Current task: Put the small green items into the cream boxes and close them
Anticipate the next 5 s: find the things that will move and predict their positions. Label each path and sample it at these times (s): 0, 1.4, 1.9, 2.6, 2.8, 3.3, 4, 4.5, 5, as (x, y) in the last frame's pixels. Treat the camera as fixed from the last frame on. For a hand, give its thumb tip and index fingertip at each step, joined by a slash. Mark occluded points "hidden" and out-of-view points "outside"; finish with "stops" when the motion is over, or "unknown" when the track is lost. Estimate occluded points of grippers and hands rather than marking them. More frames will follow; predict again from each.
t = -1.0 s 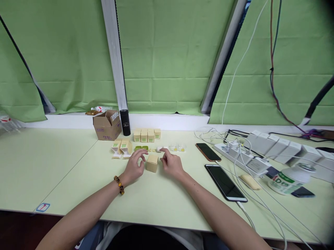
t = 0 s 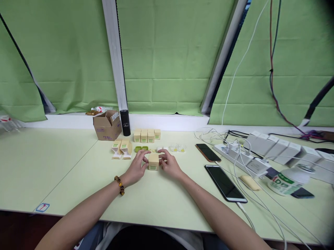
cream box: (153, 162) (162, 136) (159, 139) stops
green square cap: (145, 148) (145, 148) (145, 148) (145, 148) (145, 148) (145, 148) (147, 148) (152, 154) (151, 157)
left hand: (147, 163)/(151, 153) (145, 162)/(148, 163) (145, 162)/(149, 164) (145, 163)/(149, 164) (145, 162)/(148, 163) (135, 151)/(137, 149) (145, 151)/(149, 144) (152, 158)/(149, 144) (148, 154)/(152, 151)
right hand: (161, 160)/(158, 152) (166, 138)/(165, 132) (163, 140)/(162, 137) (164, 144)/(158, 140) (164, 142)/(160, 140) (151, 170)/(149, 166) (151, 170)/(149, 166) (151, 169)/(149, 165) (152, 162)/(155, 151)

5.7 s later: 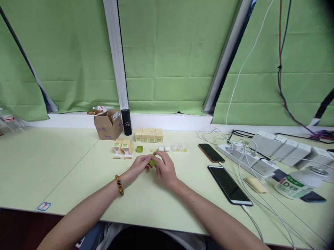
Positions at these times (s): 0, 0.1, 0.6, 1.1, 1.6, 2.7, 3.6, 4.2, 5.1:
green square cap: (153, 162) (153, 158) (144, 152) (144, 151) (147, 150) (153, 159) (153, 160) (152, 158) (154, 157)
small gold metal loop: hidden hidden hidden (157, 153) (162, 156) (156, 159) (155, 160) (156, 159) (150, 157)
left hand: (152, 154)/(154, 162) (152, 155)/(153, 160) (142, 151)/(145, 148) (141, 151)/(145, 146) (148, 155)/(146, 146) (154, 164)/(154, 154) (154, 166)/(155, 155) (153, 164)/(153, 152) (150, 157)/(150, 158)
right hand: (157, 164)/(150, 155) (157, 162)/(154, 151) (157, 151)/(155, 151) (160, 156)/(157, 156) (165, 152)/(162, 154) (159, 159)/(154, 159) (158, 160)/(153, 161) (159, 161)/(154, 157) (156, 161)/(156, 152)

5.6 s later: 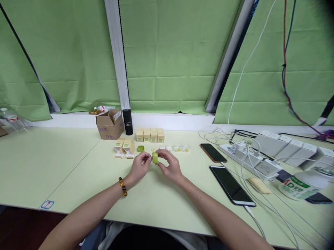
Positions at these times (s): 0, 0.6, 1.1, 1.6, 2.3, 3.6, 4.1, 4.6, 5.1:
left hand: (152, 157)/(151, 159) (152, 157)/(151, 159) (151, 155)/(150, 158) (148, 153)/(148, 151) (153, 161)/(155, 152) (152, 161)/(155, 153) (153, 161)/(155, 153) (152, 158)/(153, 150) (149, 154)/(152, 166)
right hand: (157, 161)/(156, 153) (157, 161)/(157, 153) (157, 160)/(158, 152) (160, 158)/(160, 149) (159, 163)/(155, 158) (159, 162)/(153, 159) (159, 162)/(153, 156) (159, 163)/(157, 152) (157, 161)/(154, 152)

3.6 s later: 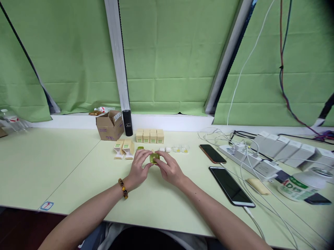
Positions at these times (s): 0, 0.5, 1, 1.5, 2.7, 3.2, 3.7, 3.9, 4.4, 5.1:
green square cap: (154, 158) (155, 158) (154, 156) (153, 159) (149, 153) (148, 151) (148, 151) (149, 152) stops
small white cylinder: (168, 149) (168, 149) (168, 149) (168, 149) (168, 149) (168, 147) (166, 145) (164, 148) (165, 149) (158, 153)
left hand: (152, 162)/(154, 154) (152, 162)/(154, 153) (152, 159)/(152, 151) (149, 155)/(151, 167) (150, 155)/(149, 148) (146, 152)/(148, 152) (146, 153)/(148, 151) (146, 153)/(149, 151) (147, 153)/(149, 150) (149, 156)/(150, 149)
right hand: (159, 163)/(152, 159) (159, 163)/(152, 157) (159, 164)/(157, 152) (157, 162)/(153, 152) (170, 150)/(168, 147) (170, 151)/(167, 149) (167, 146)/(166, 142) (167, 148)/(163, 146) (164, 151)/(162, 142) (157, 155)/(158, 149)

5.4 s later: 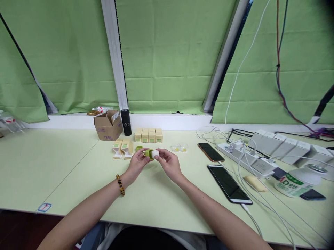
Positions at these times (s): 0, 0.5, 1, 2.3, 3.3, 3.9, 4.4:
small white cylinder: (155, 153) (155, 156) (155, 155) (153, 159) stops
left hand: (150, 156)/(149, 149) (154, 160)/(148, 152) (153, 160)/(150, 150) (150, 159)/(154, 151) (152, 160)/(154, 151) (154, 161)/(154, 152) (154, 162)/(154, 150)
right hand: (155, 155)/(155, 150) (154, 157)/(153, 151) (153, 156)/(153, 151) (155, 162)/(150, 153) stops

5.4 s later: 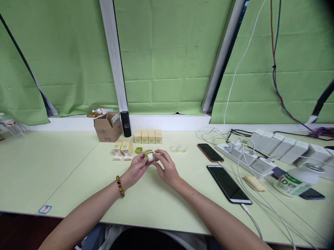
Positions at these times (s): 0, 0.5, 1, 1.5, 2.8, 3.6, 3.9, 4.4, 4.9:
small white cylinder: (151, 158) (153, 156) (152, 155) (151, 154) (148, 152) (152, 156) (153, 158) stops
clear cover with yellow spot: (174, 149) (174, 149) (174, 149) (175, 148) (166, 148) (157, 157) (156, 158) stops
left hand: (148, 157)/(151, 151) (149, 160)/(148, 149) (146, 162)/(150, 154) (148, 159)/(147, 149) (146, 156)/(143, 147) (148, 161)/(148, 152) (148, 162)/(150, 154) (150, 163)/(152, 154) (151, 164)/(154, 154)
right hand: (155, 161)/(152, 155) (156, 159)/(155, 151) (167, 157)/(165, 150) (174, 154)/(175, 151) (164, 153)/(167, 142) (158, 161)/(156, 153) (156, 162)/(154, 154) (157, 164)/(154, 155) (155, 167)/(155, 157)

